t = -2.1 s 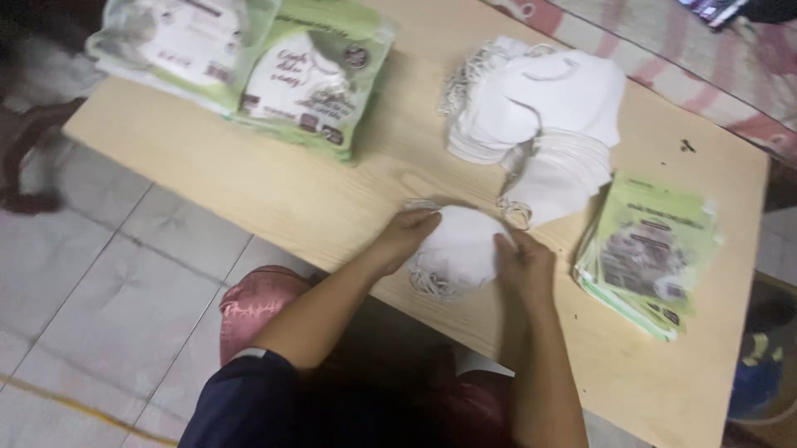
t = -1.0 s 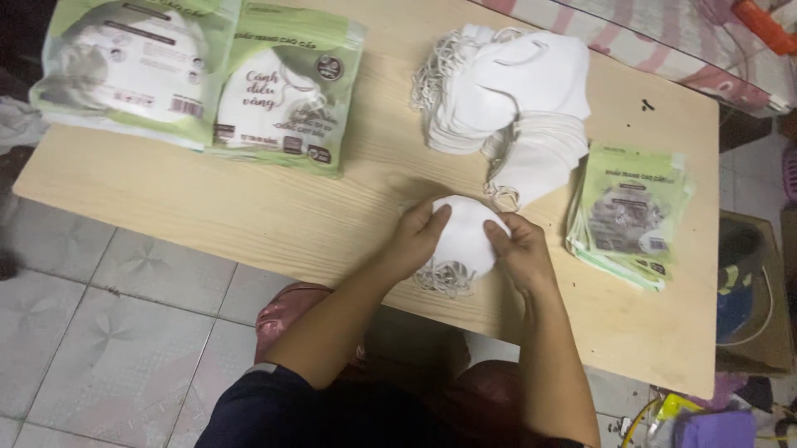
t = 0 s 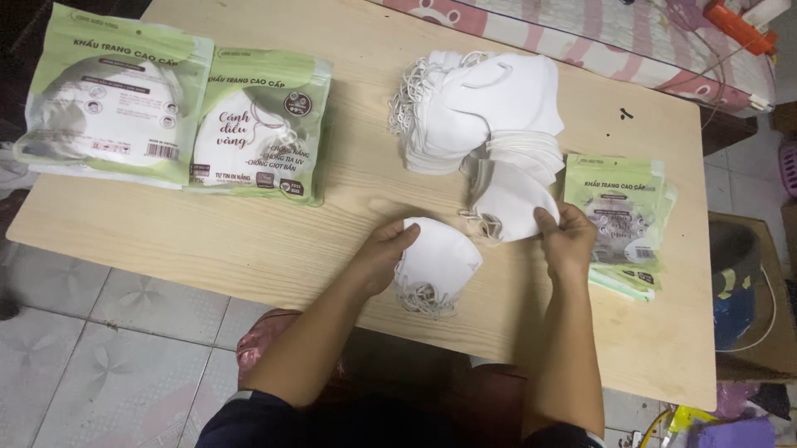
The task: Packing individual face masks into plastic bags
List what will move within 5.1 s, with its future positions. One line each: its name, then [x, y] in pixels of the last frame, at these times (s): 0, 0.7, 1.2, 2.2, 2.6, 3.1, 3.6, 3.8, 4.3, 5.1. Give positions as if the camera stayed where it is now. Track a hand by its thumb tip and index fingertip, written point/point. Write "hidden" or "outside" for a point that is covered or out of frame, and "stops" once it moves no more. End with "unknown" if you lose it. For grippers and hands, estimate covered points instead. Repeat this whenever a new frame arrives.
white face mask: [511, 202] [509, 225] [474, 241] [439, 253] hidden hidden hidden hidden hidden hidden
white face mask: hidden hidden [508, 192] [504, 210] [507, 224] [471, 244] [452, 241] [452, 238] [490, 233] [443, 263]
left hand: [418, 229]/[427, 229] [415, 227]/[424, 227] [407, 222]/[417, 218] [412, 226]/[421, 225] [413, 228]/[422, 229] [413, 225]/[420, 222] [421, 228]/[427, 222] [424, 229]/[430, 225] [414, 225]/[421, 221] [423, 246]/[423, 206]
right hand: [538, 208]/[544, 203] [537, 225]/[544, 216] [494, 234]/[493, 232] [503, 235]/[541, 203] [529, 225]/[540, 218] [497, 238]/[502, 227] [478, 237]/[484, 232] [478, 238]/[484, 234] [515, 229]/[518, 230] [502, 214]/[548, 189]

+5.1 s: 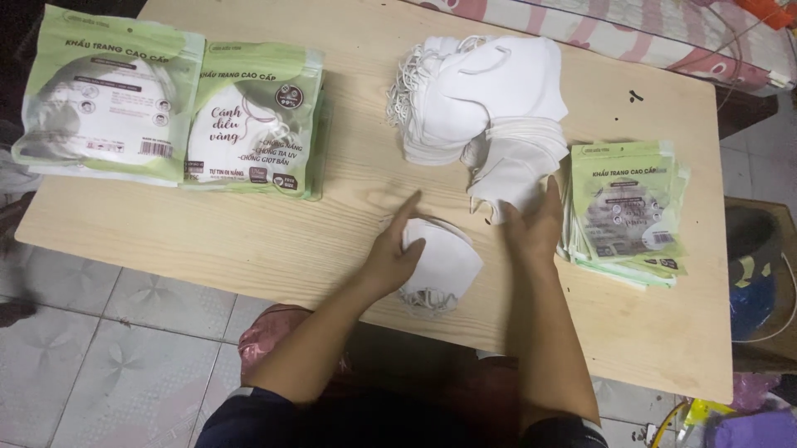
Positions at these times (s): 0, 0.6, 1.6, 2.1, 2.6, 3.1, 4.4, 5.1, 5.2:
stack of white face masks: [438, 261] [437, 265] [427, 265] [431, 245] [432, 247] [423, 224] [430, 255] [440, 265] [438, 262]
white face mask: [508, 187] [492, 220] [390, 201] [431, 245] [432, 247] [423, 224] hidden hidden hidden
white face mask: hidden hidden hidden [501, 208] [500, 209] [482, 253] [449, 258] [443, 265] [440, 262]
left hand: [421, 241]/[420, 200] [425, 226]/[434, 231] [364, 199]/[374, 188] [406, 224]/[415, 217] [413, 230]/[421, 230] [400, 218]/[414, 219] [411, 228]/[421, 236] [433, 239]/[439, 247] [423, 235]/[428, 247]
right hand: [504, 206]/[550, 180] [520, 214]/[523, 213] [423, 271]/[441, 224] [506, 215]/[555, 170] [512, 205]/[525, 203] [499, 242]/[501, 229] [469, 246]/[474, 233] [448, 248]/[453, 239] [458, 238]/[464, 229]

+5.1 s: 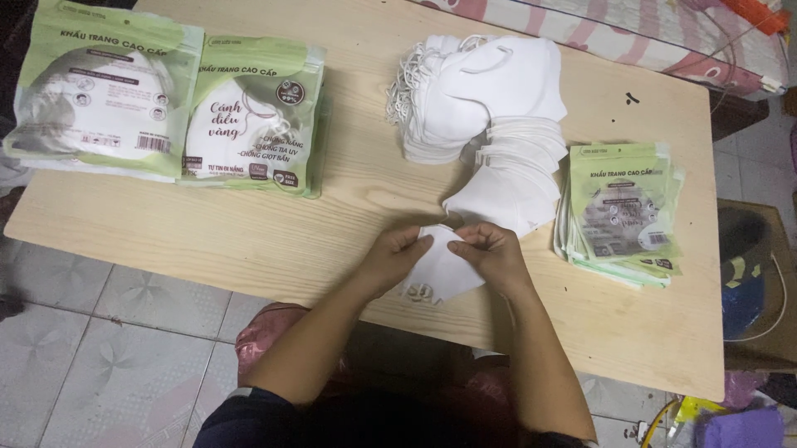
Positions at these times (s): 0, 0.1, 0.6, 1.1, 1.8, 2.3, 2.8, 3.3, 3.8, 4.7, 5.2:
stack of white face masks: [441, 264] [438, 261] [435, 252] [425, 246] [441, 250] [436, 246] [432, 245] [438, 246] stops
white face mask: [501, 199] [501, 199] [477, 210] [474, 247] [443, 248] hidden hidden hidden hidden hidden hidden
white face mask: hidden hidden hidden hidden [504, 199] [500, 207] [452, 242] [441, 243] hidden hidden hidden
white face mask: hidden hidden hidden hidden hidden hidden [514, 195] [514, 195] [499, 206] [444, 242] hidden
left hand: [434, 238]/[440, 245] [424, 234]/[428, 246] [413, 225]/[426, 223] [412, 222]/[425, 219] [419, 226]/[429, 221] [414, 222]/[424, 217] [413, 216]/[423, 212] [416, 223]/[424, 215] stops
right hand: [449, 247]/[454, 238] [459, 238]/[465, 228] [496, 211]/[508, 207] [485, 225]/[485, 219] [509, 206]/[521, 194] [514, 211]/[523, 199] [463, 232]/[469, 229] [477, 221]/[486, 215] [512, 210]/[524, 201] [447, 238]/[455, 237] [519, 220]/[552, 192]

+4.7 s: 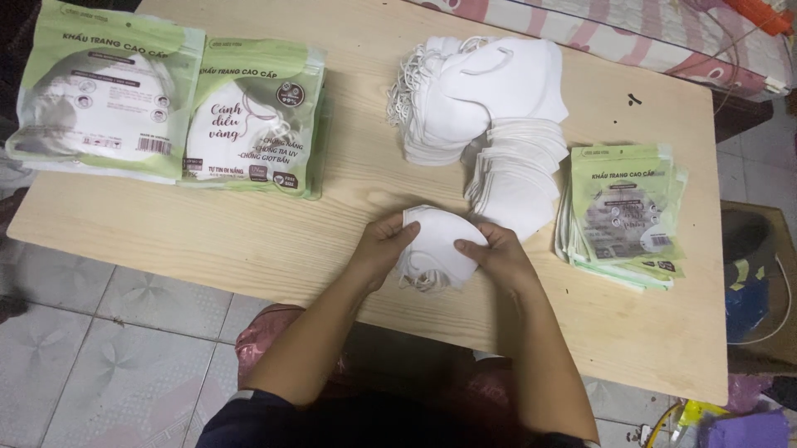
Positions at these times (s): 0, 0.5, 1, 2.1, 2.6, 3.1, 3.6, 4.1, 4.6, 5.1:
white face mask: [517, 202] [511, 204] [513, 207] [443, 250] hidden hidden hidden hidden hidden hidden
white face mask: hidden hidden hidden [518, 200] [515, 200] [509, 207] [519, 208] [449, 238] [443, 246] hidden
white face mask: hidden hidden hidden hidden hidden hidden hidden [516, 196] [511, 200] [509, 217]
left hand: [419, 223]/[426, 217] [417, 224]/[424, 217] [415, 222]/[421, 216] [427, 224]/[432, 222] [421, 224]/[427, 222] [416, 232]/[423, 198] [416, 227]/[424, 217] [417, 222]/[422, 220] [422, 223]/[422, 232] [414, 222]/[418, 233]
right hand: [448, 239]/[456, 238] [520, 221]/[553, 193] [536, 212]/[548, 206] [455, 243]/[461, 235] [517, 224]/[551, 198] [536, 217]/[547, 214] [557, 212]/[554, 209] [473, 233]/[473, 235] [519, 218]/[556, 193] [541, 215]/[552, 208]

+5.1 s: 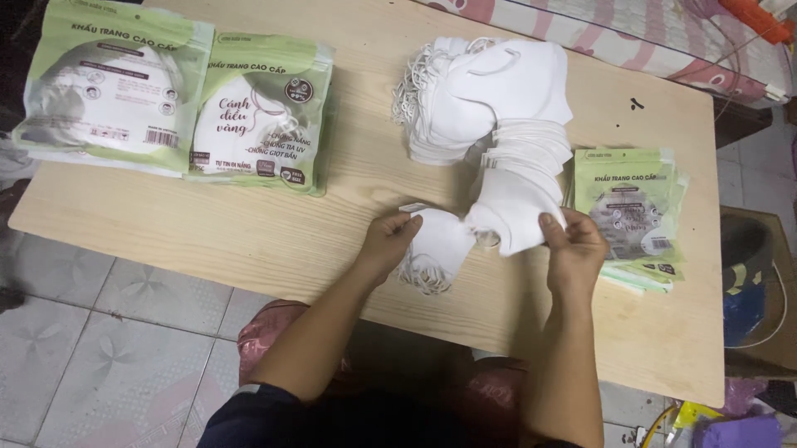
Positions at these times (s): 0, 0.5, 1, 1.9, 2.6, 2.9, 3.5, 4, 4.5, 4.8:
white face mask: [512, 217] [456, 238] [457, 235] [445, 243] hidden hidden hidden hidden hidden hidden
white face mask: hidden hidden hidden [517, 195] [520, 203] [480, 230] [449, 237] hidden hidden hidden
white face mask: hidden hidden hidden hidden hidden hidden [523, 186] [519, 194] [497, 216] [451, 233]
left hand: [417, 220]/[421, 231] [411, 210]/[424, 219] [412, 213]/[422, 222] [421, 218]/[428, 219] [416, 204]/[424, 203] [408, 211]/[416, 208] [415, 213]/[424, 215] [410, 211]/[418, 210] stops
right hand: [544, 216]/[554, 209] [486, 230]/[488, 221] [497, 222]/[496, 220] [486, 225]/[486, 221] [547, 208]/[550, 206] [499, 222]/[500, 219] [493, 209]/[498, 205] [534, 206]/[573, 184] [524, 215]/[530, 213] [476, 228]/[482, 226]

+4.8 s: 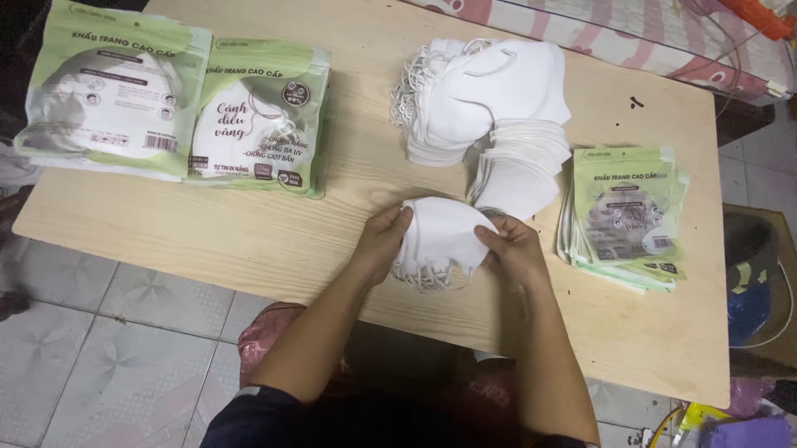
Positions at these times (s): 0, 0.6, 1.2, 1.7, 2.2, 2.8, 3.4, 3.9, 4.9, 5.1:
white face mask: [518, 189] [515, 192] [500, 208] [446, 238] hidden hidden hidden hidden hidden hidden
white face mask: hidden hidden hidden [519, 189] [515, 190] [512, 193] [456, 236] [441, 245] hidden hidden
white face mask: hidden hidden hidden hidden hidden hidden [514, 188] [514, 188] [458, 236] [450, 237]
left hand: [408, 209]/[417, 206] [416, 215]/[424, 214] [415, 216]/[422, 215] [416, 214]/[422, 211] [415, 217]/[419, 215] [413, 230]/[423, 212] [418, 211]/[423, 210] [412, 220]/[414, 233] [408, 214]/[422, 214] [413, 214]/[425, 212]
right hand: [475, 229]/[481, 227] [520, 211]/[558, 188] [530, 211]/[534, 211] [464, 233]/[468, 233] [522, 204]/[564, 182] [548, 199]/[555, 193] [484, 227]/[485, 223] [515, 207]/[551, 186] [491, 224]/[495, 223] [477, 227]/[482, 224]

